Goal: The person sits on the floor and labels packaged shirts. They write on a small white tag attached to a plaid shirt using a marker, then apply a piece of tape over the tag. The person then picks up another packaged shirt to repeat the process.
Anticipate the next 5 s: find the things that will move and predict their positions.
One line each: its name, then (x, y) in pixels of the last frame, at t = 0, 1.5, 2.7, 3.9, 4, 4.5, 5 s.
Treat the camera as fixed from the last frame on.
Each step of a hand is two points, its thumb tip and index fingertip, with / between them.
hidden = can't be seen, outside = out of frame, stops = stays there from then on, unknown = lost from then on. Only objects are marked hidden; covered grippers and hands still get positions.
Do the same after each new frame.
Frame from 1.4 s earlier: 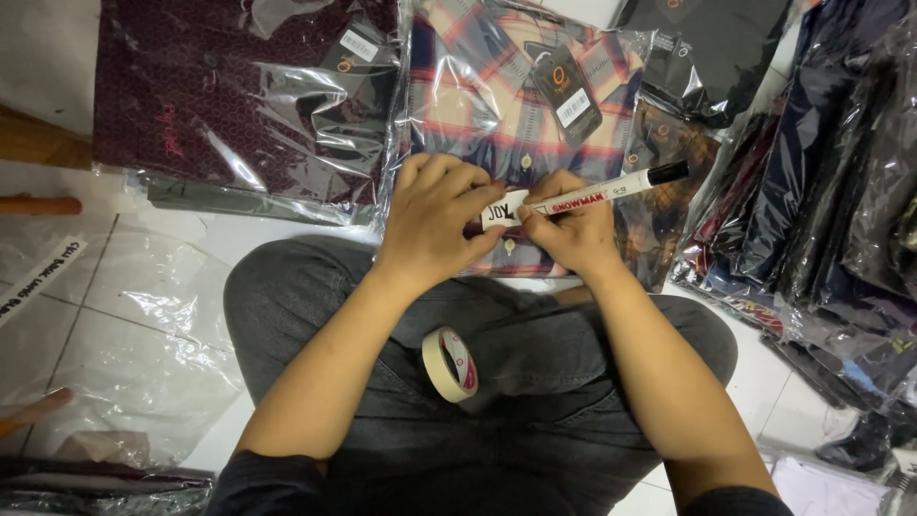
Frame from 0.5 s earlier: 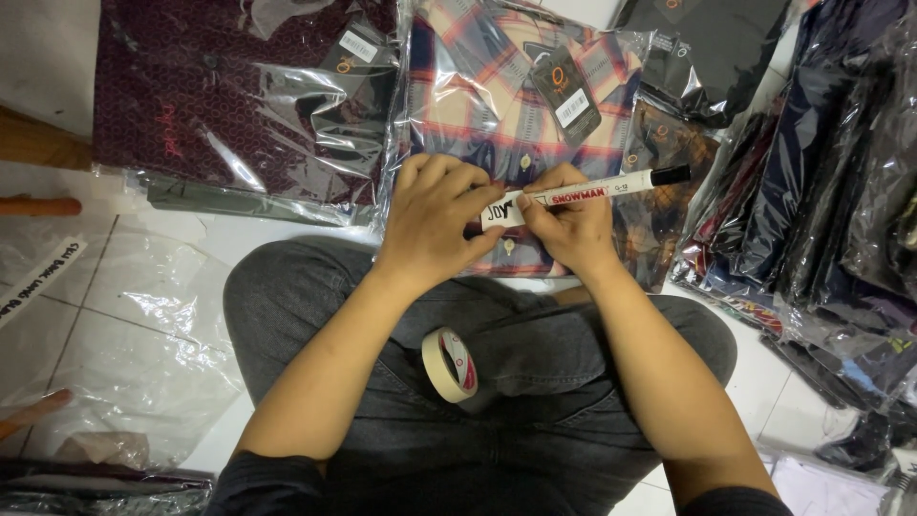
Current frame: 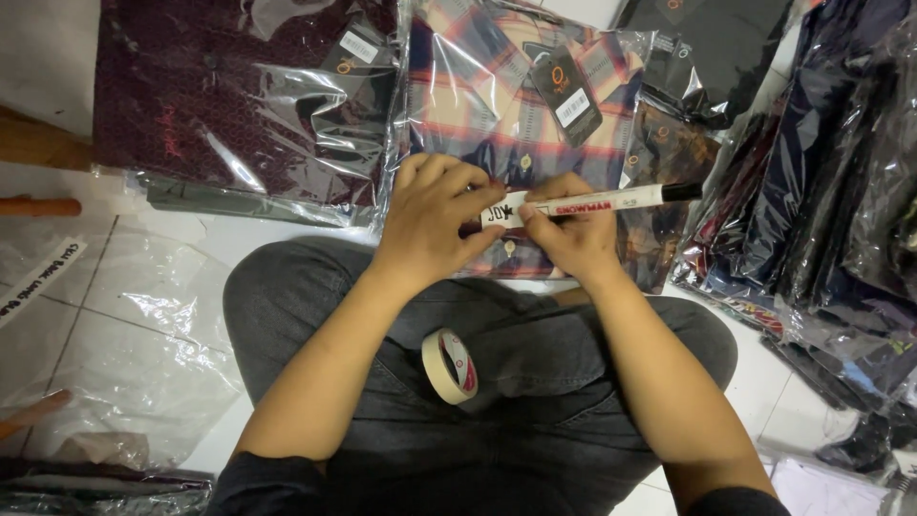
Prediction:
white marker with black cap: (609, 201) (593, 200) (591, 197) (589, 200) (589, 199) (619, 203) (597, 200)

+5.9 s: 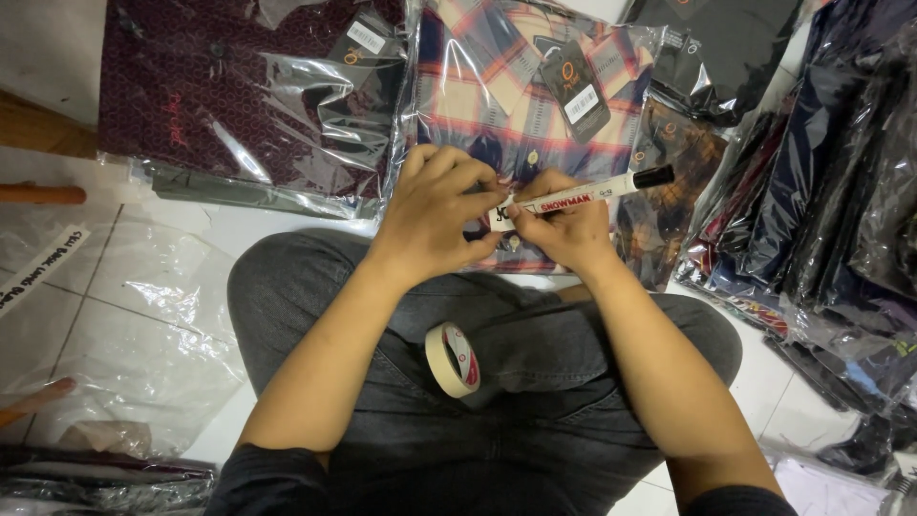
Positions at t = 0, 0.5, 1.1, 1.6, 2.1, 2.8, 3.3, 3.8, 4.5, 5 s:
white marker with black cap: (590, 192) (586, 196) (590, 194) (584, 198) (579, 200) (580, 200) (579, 200) (646, 178) (639, 178) (616, 189)
small white paper tag: (503, 215) (503, 215) (503, 216) (501, 215) (499, 215) (499, 215) (499, 214) (513, 212) (515, 198) (511, 199)
left hand: (500, 231)/(496, 209) (500, 230)/(493, 212) (501, 230)/(494, 210) (501, 231)/(491, 213) (500, 232)/(493, 212) (497, 231)/(493, 211) (498, 232)/(494, 210) (501, 232)/(498, 201) (521, 218)/(509, 175) (513, 211)/(508, 176)
right hand: (510, 209)/(521, 208) (508, 217)/(517, 214) (506, 205)/(516, 204) (505, 215)/(517, 217) (502, 219)/(513, 218) (503, 216)/(510, 213) (503, 219)/(510, 217) (568, 183)/(574, 190) (561, 188)/(566, 186) (535, 201)/(541, 195)

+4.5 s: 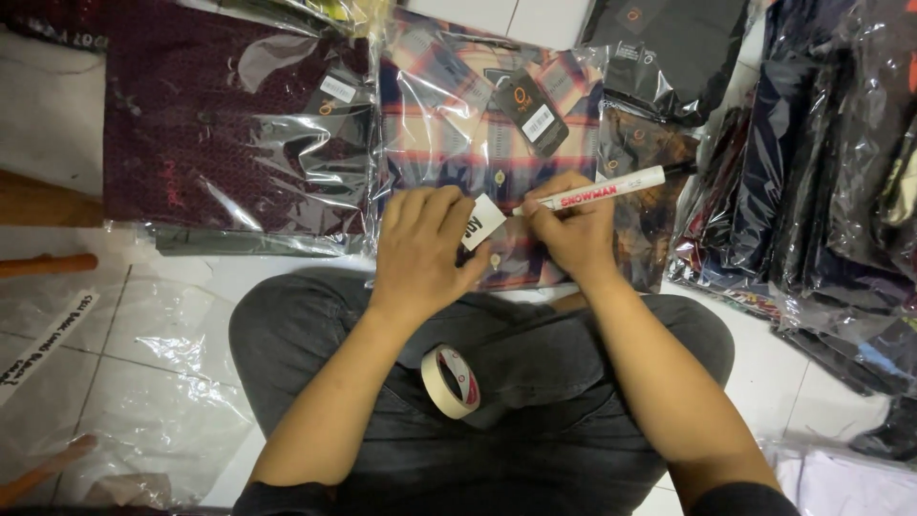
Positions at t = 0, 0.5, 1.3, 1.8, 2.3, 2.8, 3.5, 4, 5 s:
white marker with black cap: (602, 189) (581, 201) (579, 199) (571, 199) (567, 202) (573, 199) (567, 204) (563, 201) (583, 194)
right hand: (531, 206)/(535, 204) (507, 221)/(512, 215) (496, 210)/(504, 208) (494, 207)/(499, 205) (490, 216)/(502, 219) (495, 209)/(501, 214) (492, 221)/(500, 221) (486, 217)/(493, 211) (506, 207)/(516, 214)

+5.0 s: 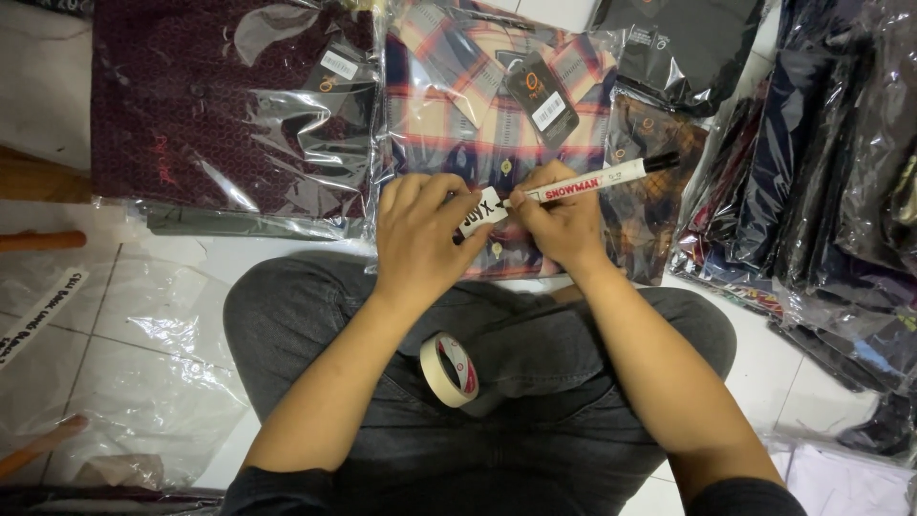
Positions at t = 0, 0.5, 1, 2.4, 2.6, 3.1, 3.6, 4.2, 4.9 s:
white marker with black cap: (590, 181) (581, 188) (579, 183) (572, 188) (568, 189) (586, 171) (725, 221) (612, 361) (610, 319)
roll of masking tape: (449, 370) (449, 370) (449, 370) (449, 370) (449, 370) (449, 370) (449, 370) (468, 393) (483, 391)
left hand: (487, 223)/(480, 196) (487, 223)/(479, 196) (488, 220)/(478, 198) (485, 220)/(478, 195) (483, 220)/(475, 196) (487, 224)/(478, 195) (476, 230)/(458, 232) (436, 377)/(462, 348) (468, 354)/(489, 340)
right hand: (510, 193)/(520, 200) (500, 194)/(508, 194) (502, 198)/(513, 205) (490, 209)/(499, 207) (490, 210)/(500, 208) (507, 195)/(513, 198) (637, 196)/(659, 181) (550, 381)/(618, 303) (605, 327)/(624, 290)

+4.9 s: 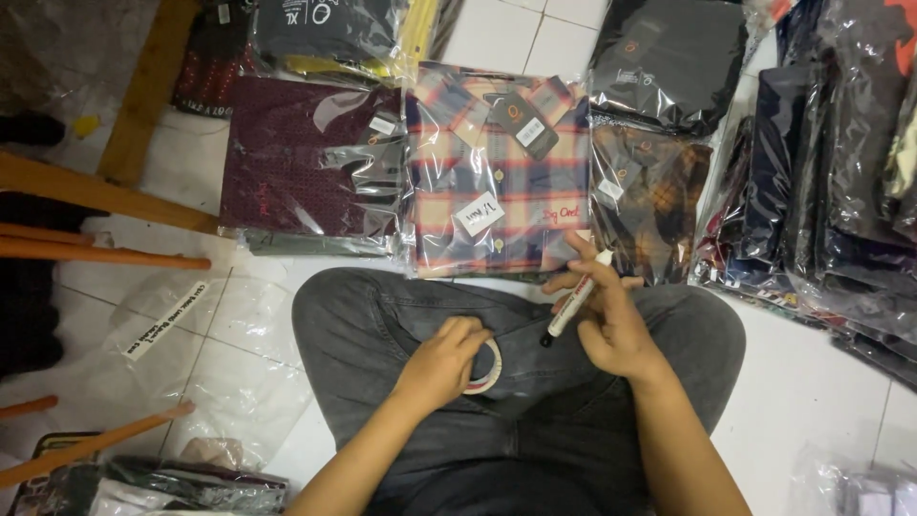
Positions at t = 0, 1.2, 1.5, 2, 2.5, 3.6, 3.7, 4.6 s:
white marker with black cap: (576, 298) (522, 312) (506, 307) (500, 313) (686, 318) hidden hidden hidden
roll of masking tape: (474, 364) (457, 366) (457, 366) (457, 366) (462, 361) (469, 325) (474, 323) (477, 400)
left hand: (472, 346)/(490, 335) (454, 289)/(458, 272) (483, 301)/(477, 285) (488, 314)/(481, 298) (464, 337)/(453, 306) (483, 337)/(464, 290) (488, 338)/(469, 294) (468, 316)/(509, 355)
right hand: (581, 312)/(574, 266) (519, 319)/(514, 300) (518, 313)/(510, 302) (515, 320)/(504, 307) (679, 316)/(690, 289) (641, 334)/(642, 320) (537, 379)/(536, 334) (509, 403)/(505, 359)

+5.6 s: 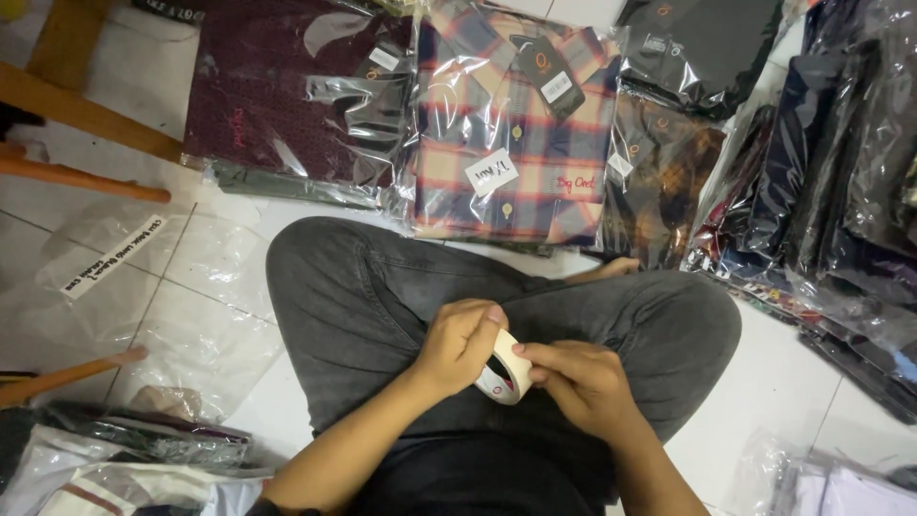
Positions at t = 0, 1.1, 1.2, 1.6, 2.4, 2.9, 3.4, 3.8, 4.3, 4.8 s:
roll of masking tape: (502, 367) (498, 371) (502, 374) (507, 376) (491, 351) (490, 350) (501, 346) (503, 335) (510, 332) (512, 312)
left hand: (497, 314)/(496, 337) (494, 317)/(496, 344) (495, 317)/(503, 342) (495, 312)/(513, 345) (473, 288)/(486, 315) (477, 291)/(488, 315) (485, 291)/(499, 326) (513, 324)/(497, 307) (525, 347)/(541, 351) (523, 338)/(527, 341)
right hand: (529, 375)/(519, 350) (530, 371)/(519, 372) (526, 365)/(528, 378) (532, 358)/(537, 370) (509, 366)/(502, 330) (499, 362)/(509, 333) (527, 329)/(534, 345) (519, 323)/(535, 321) (519, 331)/(543, 336) (531, 336)/(553, 349)

